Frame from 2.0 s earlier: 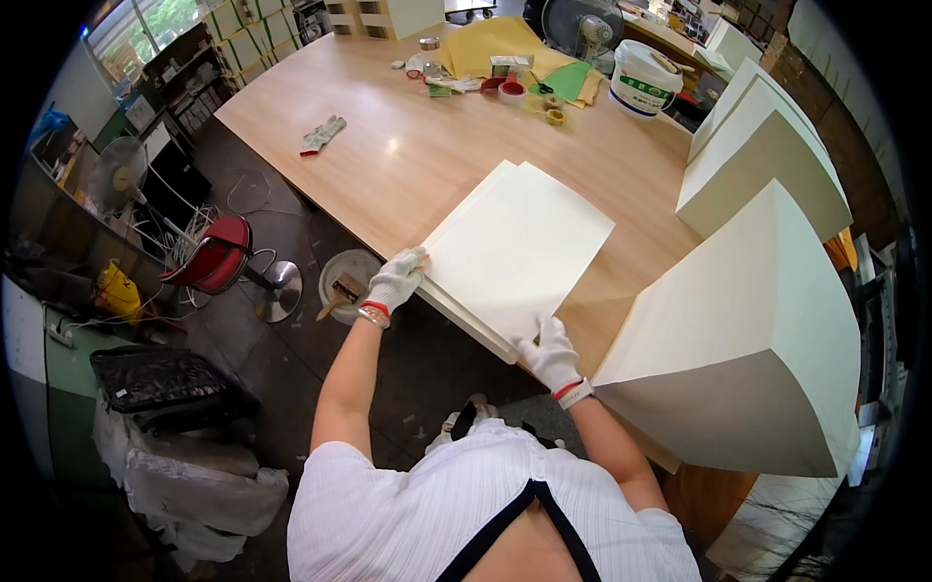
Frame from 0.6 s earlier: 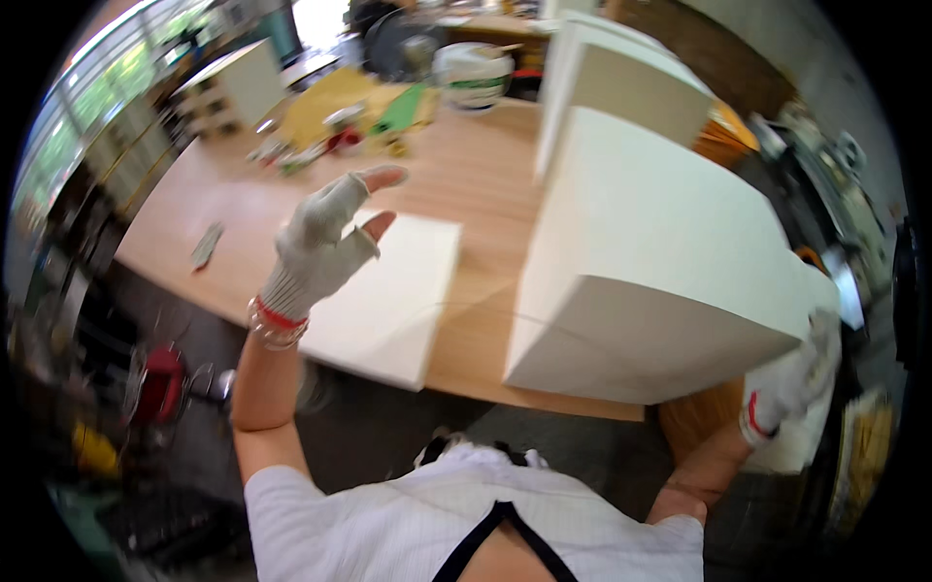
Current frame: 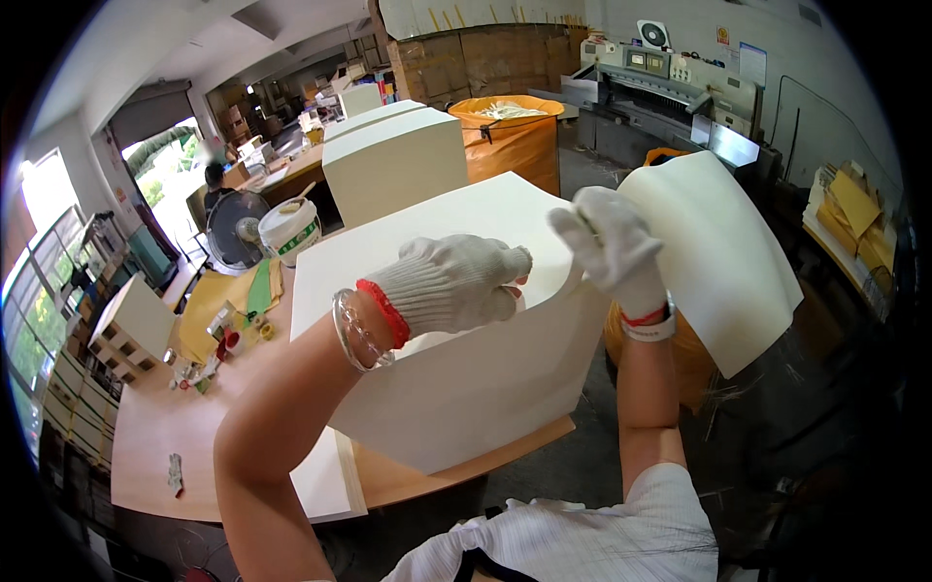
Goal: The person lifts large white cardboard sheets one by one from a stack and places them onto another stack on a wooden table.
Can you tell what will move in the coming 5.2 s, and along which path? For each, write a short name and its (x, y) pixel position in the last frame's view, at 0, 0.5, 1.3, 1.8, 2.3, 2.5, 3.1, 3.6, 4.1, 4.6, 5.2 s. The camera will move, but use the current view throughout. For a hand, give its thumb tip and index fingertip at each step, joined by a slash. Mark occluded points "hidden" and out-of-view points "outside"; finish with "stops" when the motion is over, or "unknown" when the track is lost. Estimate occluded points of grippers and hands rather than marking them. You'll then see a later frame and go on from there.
bundle of white cardboard sheets: (444, 247) (419, 257) stops
left hand: (490, 295)/(495, 285) (498, 293)/(493, 284) (500, 303)/(528, 266) (508, 299)/(527, 271) (505, 302)/(528, 270) (508, 305)/(535, 266) (509, 308)/(535, 274) (512, 309)/(533, 269) (513, 307)/(530, 273) stops
right hand: (561, 214)/(590, 226) (576, 204)/(573, 209) (581, 206)/(578, 205) (580, 204)/(583, 219) (581, 210)/(579, 204) (580, 208)/(581, 217) (580, 206)/(584, 225) (584, 204)/(586, 224) (583, 203)/(591, 232) stops

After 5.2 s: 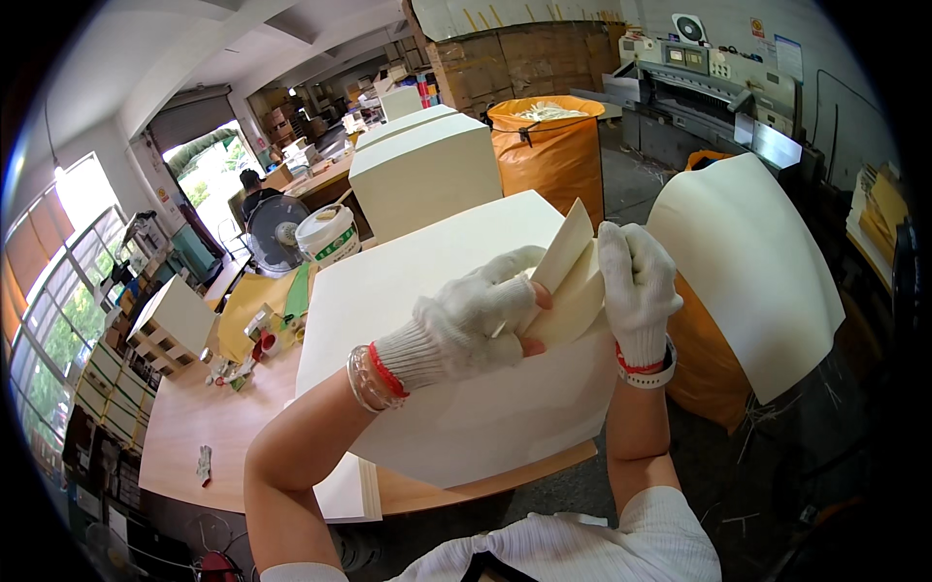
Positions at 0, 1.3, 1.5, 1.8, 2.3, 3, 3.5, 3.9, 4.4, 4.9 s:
bundle of white cardboard sheets: (438, 276) (300, 197) (217, 274) (164, 347) (332, 446) (332, 455) (336, 477) stops
bundle of white cardboard sheets: hidden (430, 304) (430, 304) (430, 304) (430, 304) (430, 304) (430, 304) (430, 304) (455, 267) (443, 272)
left hand: (523, 345)/(544, 312) (223, 183)/(215, 153) (131, 277)/(126, 269) (194, 385)/(161, 370) (305, 467)/(296, 456) (302, 513)/(301, 504) (278, 503)/(265, 490) (299, 400)/(285, 367) (524, 327)/(530, 312) (520, 334)/(513, 321)
right hand: (604, 230)/(613, 260) (342, 437)/(320, 412) (334, 439)/(311, 416) (291, 471)/(278, 428) (367, 470)/(372, 452) (387, 513)/(377, 487) (378, 514)/(372, 496) (646, 282)/(651, 252) (586, 255)/(605, 256) (592, 254)/(593, 233)

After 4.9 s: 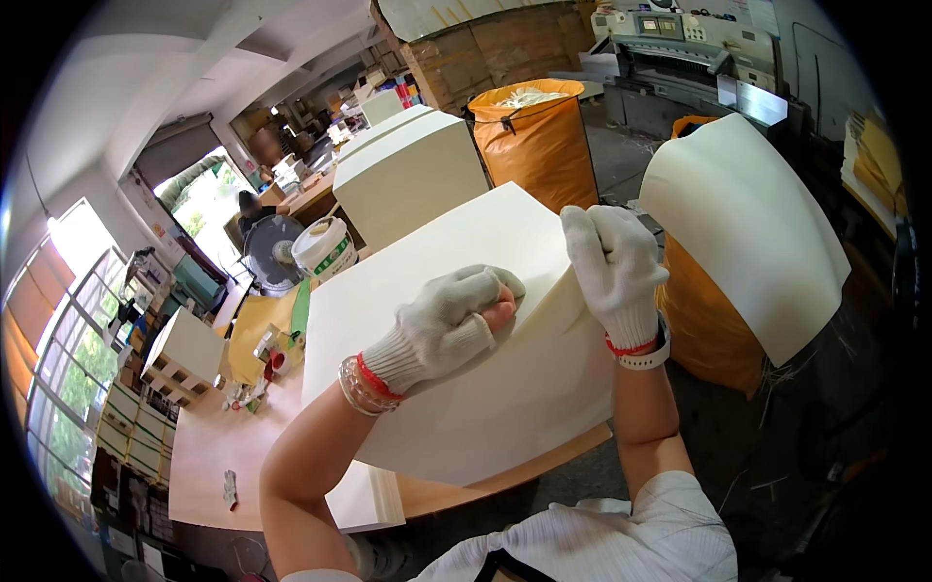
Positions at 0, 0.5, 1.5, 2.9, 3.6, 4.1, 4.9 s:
left hand: (506, 327)/(497, 315) (507, 325)/(507, 289) (508, 334)/(527, 299) (513, 330)/(530, 304) (519, 334)/(538, 299) (510, 338)/(527, 308) (516, 339)/(530, 298)
right hand: (568, 237)/(566, 216) (578, 227)/(577, 227) (575, 235)/(576, 213) (577, 234)/(576, 219) (579, 229)/(581, 220) (579, 228)/(581, 224) (584, 229)/(585, 229)

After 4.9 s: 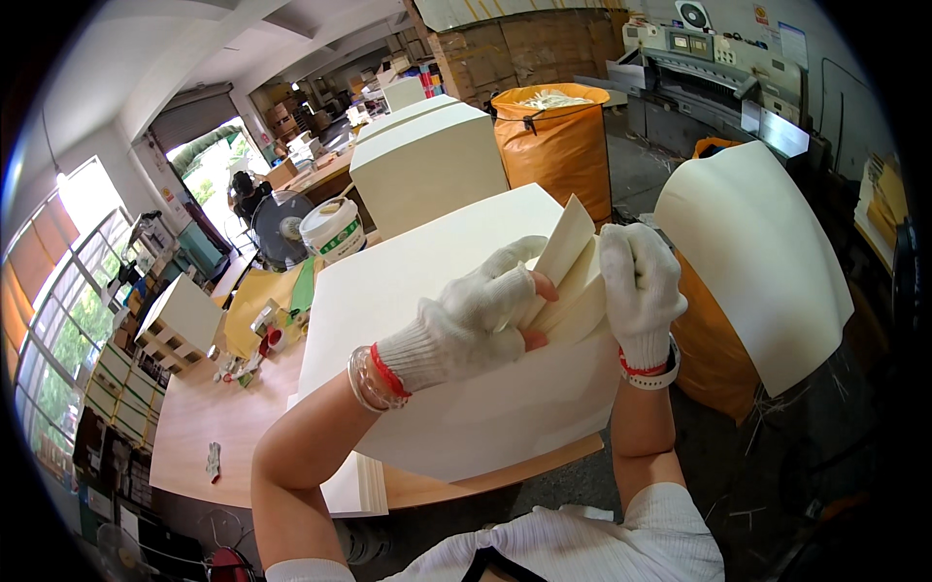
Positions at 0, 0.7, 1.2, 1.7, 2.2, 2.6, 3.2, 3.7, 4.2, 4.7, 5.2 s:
bundle of white cardboard sheets: (441, 269) (421, 275) (188, 307) (184, 370) (309, 450) (306, 458) (303, 460) (303, 462) (339, 487) stops
bundle of white cardboard sheets: hidden hidden (429, 294) (429, 294) (429, 294) (429, 294) (429, 294) (429, 294) (429, 294) (429, 294) (441, 276)
left hand: (526, 343)/(544, 303) (481, 283)/(490, 242) (143, 302)/(131, 282) (246, 409)/(223, 398) (306, 483)/(297, 470) (312, 514)/(308, 502) (303, 513)/(305, 507) (304, 512)/(306, 506) (275, 500)/(267, 488) (417, 388)/(428, 363) (513, 326)/(512, 315)
right hand: (606, 239)/(607, 239) (498, 358)/(487, 337) (332, 436)/(315, 411) (331, 460)/(317, 426) (378, 468)/(385, 449) (390, 512)/(385, 478) (390, 510)/(383, 485) (388, 510)/(382, 486) (398, 492)/(395, 472) (688, 272)/(686, 244) (560, 238)/(576, 242)

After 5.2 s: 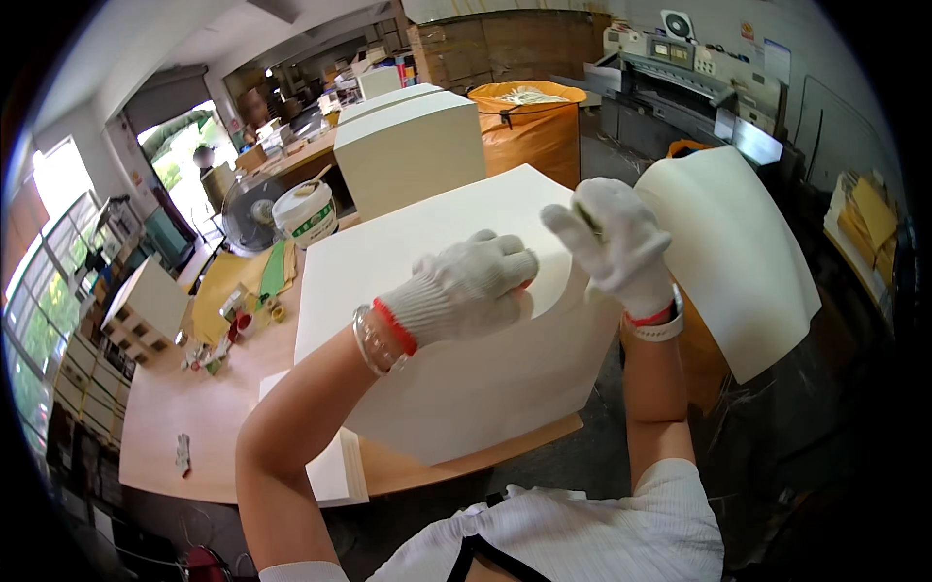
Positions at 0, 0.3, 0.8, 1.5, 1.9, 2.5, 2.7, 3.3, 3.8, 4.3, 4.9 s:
left hand: (516, 291)/(514, 281) (510, 292)/(503, 287) (519, 307)/(512, 273) (505, 296)/(536, 275) (510, 296)/(530, 271) (514, 298)/(544, 270) (513, 295)/(543, 269) (509, 299)/(542, 276) (506, 296)/(552, 268) (525, 304)/(552, 269) (521, 303)/(543, 268)
right hand: (566, 208)/(579, 212) (592, 205)/(588, 205) (597, 202)/(599, 221) (596, 202)/(600, 223) (603, 199)/(601, 219) (600, 203)/(600, 210) (598, 204)/(598, 217) (596, 205)/(597, 218) (596, 202)/(600, 223) (600, 200)/(612, 235) (598, 211)/(599, 210)

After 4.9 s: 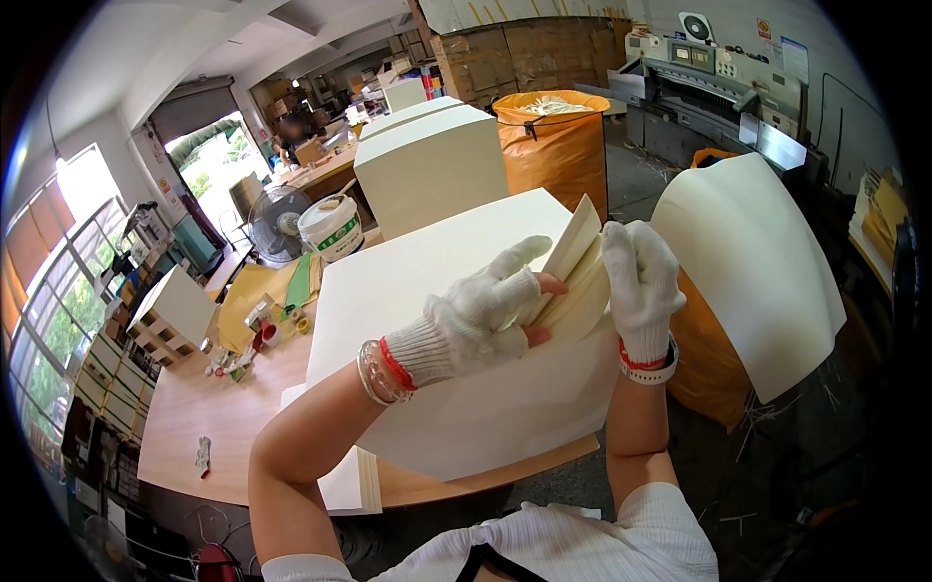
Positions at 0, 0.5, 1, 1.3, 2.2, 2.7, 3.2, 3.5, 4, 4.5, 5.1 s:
bundle of white cardboard sheets: (446, 274) (447, 274) (440, 274) (433, 275) (180, 353) (331, 431) (324, 446) (322, 446) (328, 467) stops
left hand: (528, 333)/(550, 299) (532, 342)/(548, 302) (529, 331)/(533, 265) (500, 285)/(509, 245) (232, 401)/(198, 386) (292, 478)/(283, 466) (295, 508)/(290, 500) (292, 509)/(291, 505) (268, 493)/(244, 475) (405, 378)/(413, 333) (528, 327)/(525, 319)
right hand: (608, 237)/(610, 236) (613, 225)/(624, 262) (554, 325)/(553, 308) (496, 360)/(491, 330) (330, 467)/(316, 432) (364, 464)/(371, 445) (377, 508)/(370, 479) (380, 507)/(373, 482) (377, 498)/(372, 483) (659, 290)/(657, 275) (595, 249)/(593, 231)

